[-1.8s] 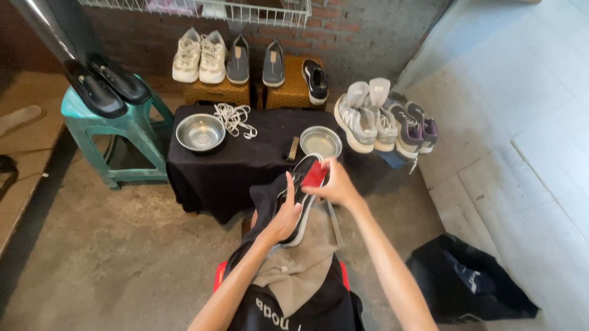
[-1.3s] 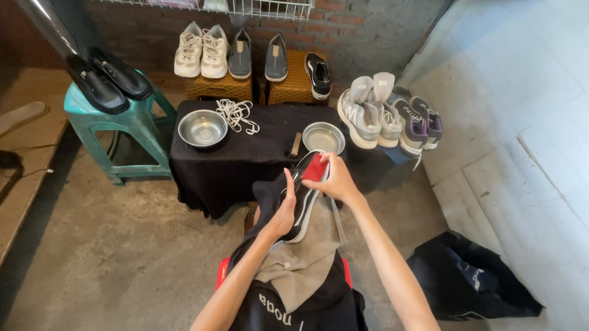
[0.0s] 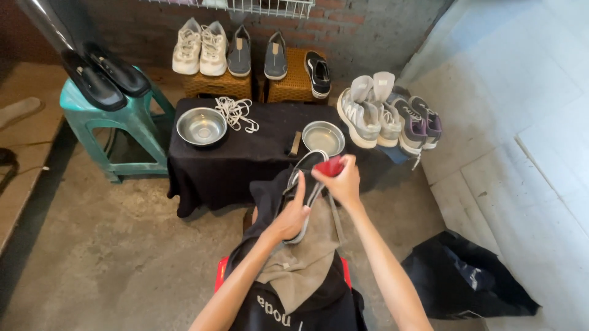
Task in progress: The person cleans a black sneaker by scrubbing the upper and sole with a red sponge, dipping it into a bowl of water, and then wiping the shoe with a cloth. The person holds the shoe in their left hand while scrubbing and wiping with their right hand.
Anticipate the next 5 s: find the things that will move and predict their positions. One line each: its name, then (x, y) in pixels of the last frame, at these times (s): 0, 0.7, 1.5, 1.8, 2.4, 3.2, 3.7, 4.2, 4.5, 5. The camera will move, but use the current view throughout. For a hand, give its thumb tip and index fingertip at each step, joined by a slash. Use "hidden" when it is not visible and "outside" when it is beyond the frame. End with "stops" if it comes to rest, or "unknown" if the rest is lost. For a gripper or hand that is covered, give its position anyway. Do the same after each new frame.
black sneaker with white stripe: (302, 196) (305, 191) (299, 191) (299, 179) (302, 179) (303, 181) (300, 181) (299, 182) (300, 185) (284, 174)
red sponge: (329, 167) (330, 151) (331, 178) (348, 139) (323, 136) (334, 125) (332, 129) (327, 131) (332, 131) hidden
left hand: (309, 208)/(300, 172) (327, 218)/(332, 196) (297, 187)/(291, 162) (298, 181)/(302, 155) (307, 182)/(301, 160) (304, 180)/(304, 159) (296, 183)/(297, 164) (295, 184)/(296, 168) (297, 185)/(299, 167) (272, 168)/(270, 151)
right hand: (312, 173)/(341, 162) (313, 156)/(344, 145) (315, 182)/(342, 172) (332, 139)/(358, 137) (311, 143)/(332, 130) (318, 127)/(340, 123) (320, 129)/(343, 126) (315, 133)/(338, 128) (319, 131)/(341, 126) (338, 150)/(327, 157)

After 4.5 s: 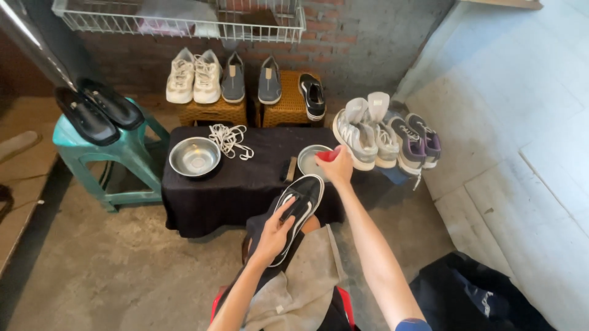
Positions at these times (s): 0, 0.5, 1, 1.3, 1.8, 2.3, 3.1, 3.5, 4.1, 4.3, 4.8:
black sneaker with white stripe: (294, 217) (277, 206) (266, 207) (264, 206) (288, 210) (295, 221) (299, 224) (299, 224) (293, 228) stops
red sponge: (327, 155) hidden hidden hidden hidden (332, 210) (323, 206) (329, 197) (331, 207) (332, 180) (326, 180)
dark cloth: (258, 228) (258, 228) (287, 239) (287, 238) (308, 236) (262, 242) stops
left hand: (291, 218)/(292, 198) (264, 201)/(261, 183) (250, 207)/(245, 191) (248, 206)/(242, 190) (278, 210)/(276, 192) (294, 214)/(294, 191) (300, 229)/(288, 197) (300, 231)/(291, 197) (306, 235)/(301, 197) (310, 240)/(308, 204) (308, 239)/(300, 203)
right hand: (313, 157)/(336, 150) (333, 179)/(322, 184) (303, 197)/(296, 197) (297, 207)/(291, 207) (348, 213)/(340, 210) (315, 225)/(344, 194) (309, 226)/(327, 194) (312, 208)/(337, 185) (311, 214)/(343, 200) (313, 186)/(345, 172) (309, 186)/(340, 174)

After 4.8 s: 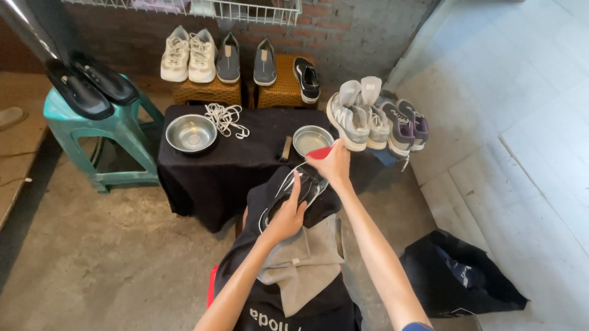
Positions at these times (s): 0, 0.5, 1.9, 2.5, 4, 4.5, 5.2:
red sponge: (320, 154) (315, 156) (313, 156) (321, 157) (336, 161) (317, 189) (327, 170)
left hand: (304, 205)/(296, 171) (303, 199)/(322, 191) (305, 204)/(292, 171) (304, 203)/(296, 176) (299, 202)/(291, 177) stops
right hand: (304, 159)/(333, 148) (298, 165)/(335, 139) (299, 165)/(332, 138) (308, 164)/(335, 150) (323, 176)/(340, 152) (305, 212)/(321, 182) (313, 183)/(333, 162)

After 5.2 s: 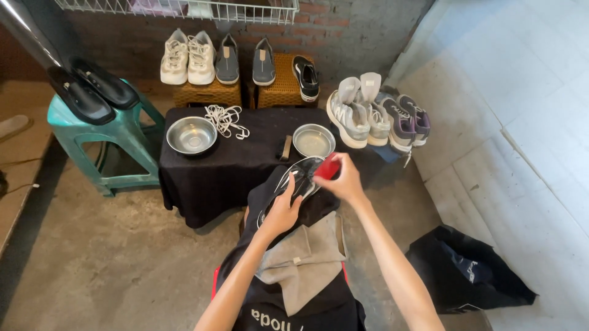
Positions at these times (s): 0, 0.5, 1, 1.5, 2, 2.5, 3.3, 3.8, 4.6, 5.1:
red sponge: (328, 168) (312, 183) (314, 182) (310, 184) (293, 206) (305, 198) (313, 187) (287, 210) (297, 189) (276, 222)
left hand: (299, 199)/(290, 174) (292, 195)/(285, 175) (292, 190)/(287, 174) (289, 188)/(288, 171) (285, 186)/(285, 170) (294, 189)/(293, 171) (281, 182)/(281, 167) (278, 178)/(277, 162) stops
right hand: (313, 181)/(333, 160) (300, 205)/(317, 173) (298, 197)/(323, 174) (295, 200)/(320, 175) (278, 230)/(299, 199) (287, 213)/(311, 192) (295, 199)/(321, 183) (271, 231)/(289, 202) (283, 209)/(301, 183) (263, 246)/(276, 214)

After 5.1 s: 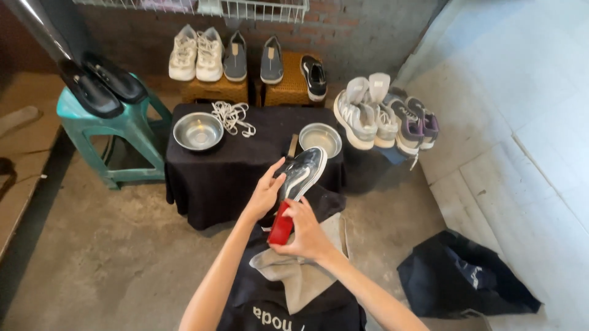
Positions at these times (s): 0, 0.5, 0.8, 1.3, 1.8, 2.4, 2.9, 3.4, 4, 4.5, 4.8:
red sponge: (282, 223) (298, 199) (293, 200) (289, 207) (276, 224) (278, 228) (278, 231) (308, 186) (310, 187) (320, 179) (321, 175)
left hand: (282, 176)/(282, 160) (284, 177)/(285, 163) (282, 174)/(285, 161) (289, 176)/(292, 161) (287, 177)/(290, 163) (283, 176)/(287, 163) (287, 178)/(290, 164) (295, 184)/(300, 168) (295, 188)/(301, 172) stops
right hand: (268, 247)/(282, 215) (278, 213)/(305, 195) (274, 212)/(300, 197) (274, 222)/(296, 203) (258, 243)/(275, 218) (264, 248)/(283, 223) (263, 250)/(280, 226) (291, 201)/(316, 182) (295, 205)/(318, 183) (304, 193)/(330, 172) (307, 185)/(332, 165)

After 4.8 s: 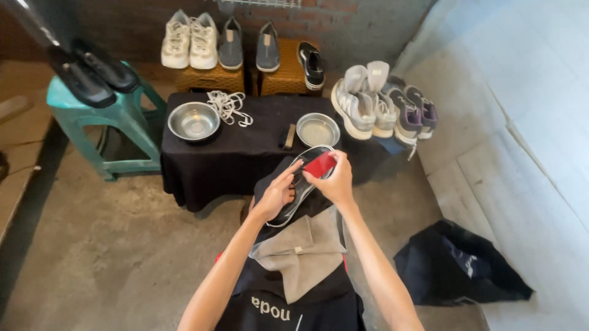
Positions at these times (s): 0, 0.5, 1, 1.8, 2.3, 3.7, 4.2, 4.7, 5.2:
red sponge: (319, 165) (309, 184) (333, 162) (335, 152) (322, 153) (314, 128) (319, 126) (330, 122) (332, 182)
left hand: (292, 179)/(298, 163) (292, 176)/(298, 162) (301, 179)/(303, 164) (307, 191)/(312, 175) (306, 189)/(318, 181) (306, 183)/(297, 163) (307, 185)/(302, 158) (306, 185)/(307, 165) (304, 185)/(304, 167)
right hand: (305, 176)/(330, 155) (292, 205)/(314, 176) (320, 178)/(341, 152) (320, 162)/(346, 143) (307, 167)/(333, 143) (303, 135)/(321, 119) (308, 129)/(329, 117) (316, 124)/(338, 116) (324, 207)/(333, 171)

